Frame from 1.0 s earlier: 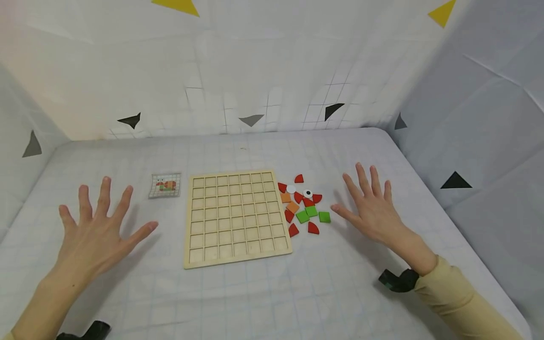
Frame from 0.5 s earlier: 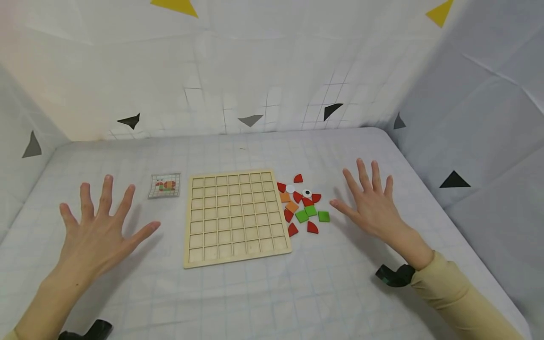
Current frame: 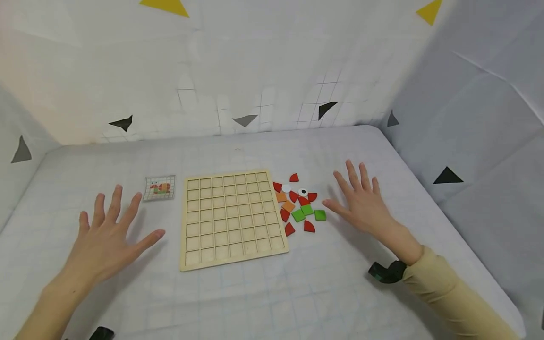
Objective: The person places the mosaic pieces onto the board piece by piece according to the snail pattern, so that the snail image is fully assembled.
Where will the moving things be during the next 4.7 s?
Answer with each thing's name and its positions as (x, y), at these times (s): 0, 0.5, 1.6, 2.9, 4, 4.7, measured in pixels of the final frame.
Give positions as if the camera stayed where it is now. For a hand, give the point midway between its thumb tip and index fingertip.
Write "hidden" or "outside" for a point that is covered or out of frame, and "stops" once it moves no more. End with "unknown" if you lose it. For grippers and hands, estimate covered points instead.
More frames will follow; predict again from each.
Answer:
red quarter-circle tile: (312, 196) (312, 196) (313, 195) (314, 193) (274, 185) (254, 192)
left hand: (154, 213) (180, 222) unknown
right hand: (336, 188) (327, 190) (318, 195) (319, 193) (280, 186) (258, 192)

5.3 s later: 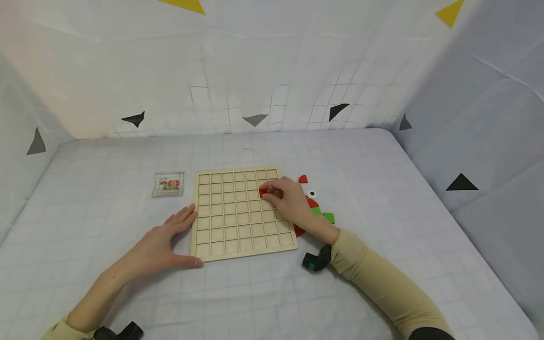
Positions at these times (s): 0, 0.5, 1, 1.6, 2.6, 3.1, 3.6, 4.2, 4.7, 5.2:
orange square tile: (298, 207) (298, 207) (298, 207) (298, 207) (298, 205) (298, 205) (299, 204) (299, 203) (300, 200) (278, 198)
right hand: (267, 193) (268, 193) (271, 191) (307, 198) (306, 205) (308, 205) (307, 204) (307, 204) (307, 200) (285, 199)

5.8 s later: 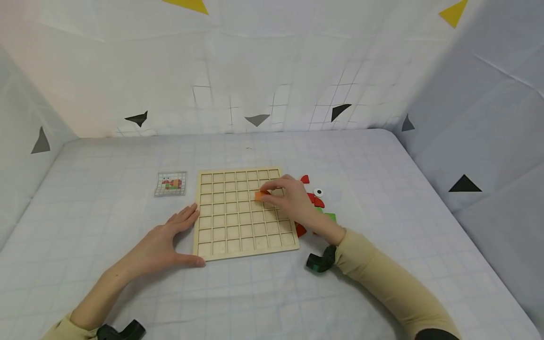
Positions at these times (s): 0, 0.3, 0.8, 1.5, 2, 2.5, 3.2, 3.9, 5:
right hand: (265, 195) (261, 193) (261, 193) (261, 192) (282, 179) (302, 191) (306, 193) (296, 183) (297, 186)

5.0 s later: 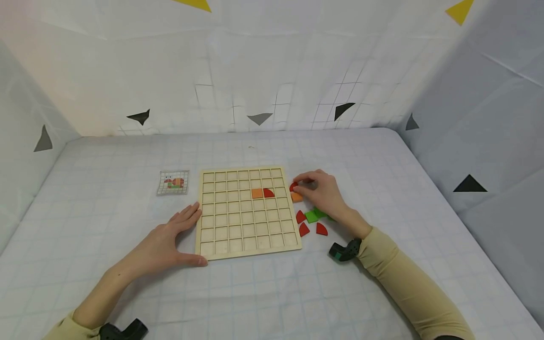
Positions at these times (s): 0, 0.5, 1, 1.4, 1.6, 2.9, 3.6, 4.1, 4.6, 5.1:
red quarter-circle tile: (293, 186) (294, 186) (289, 188) (269, 192) (255, 196) (245, 195) stops
right hand: (299, 186) (300, 186) (296, 187) (274, 193) (262, 195) (251, 194) (283, 170) (321, 187) (326, 197) (326, 198)

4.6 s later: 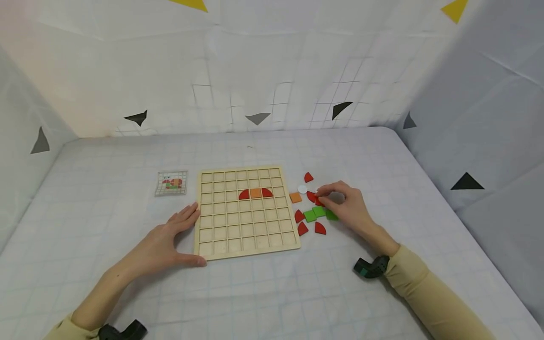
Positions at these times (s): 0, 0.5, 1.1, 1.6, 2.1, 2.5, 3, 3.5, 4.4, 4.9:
red quarter-circle tile: (319, 201) (320, 200) (320, 198) (320, 196) (320, 195) (320, 195) (322, 193) (293, 196) (270, 201) (268, 202)
right hand: (324, 196) (324, 197) (323, 198) (324, 195) (324, 195) (324, 195) (325, 193) (297, 198) (273, 203) (275, 201)

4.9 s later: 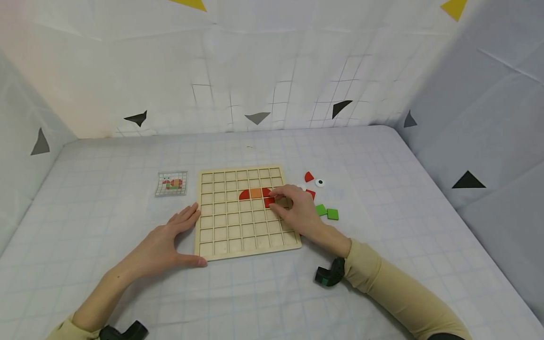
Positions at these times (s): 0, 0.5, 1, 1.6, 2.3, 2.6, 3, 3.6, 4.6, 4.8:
orange square tile: (296, 197) (296, 197) (296, 197) (296, 197) (295, 199) (295, 198) (296, 196) (280, 198) (257, 202) (256, 203)
right hand: (276, 201) (278, 198) (305, 191) (304, 197) (304, 200) (303, 200) (305, 196) (289, 199) (265, 204) (265, 204)

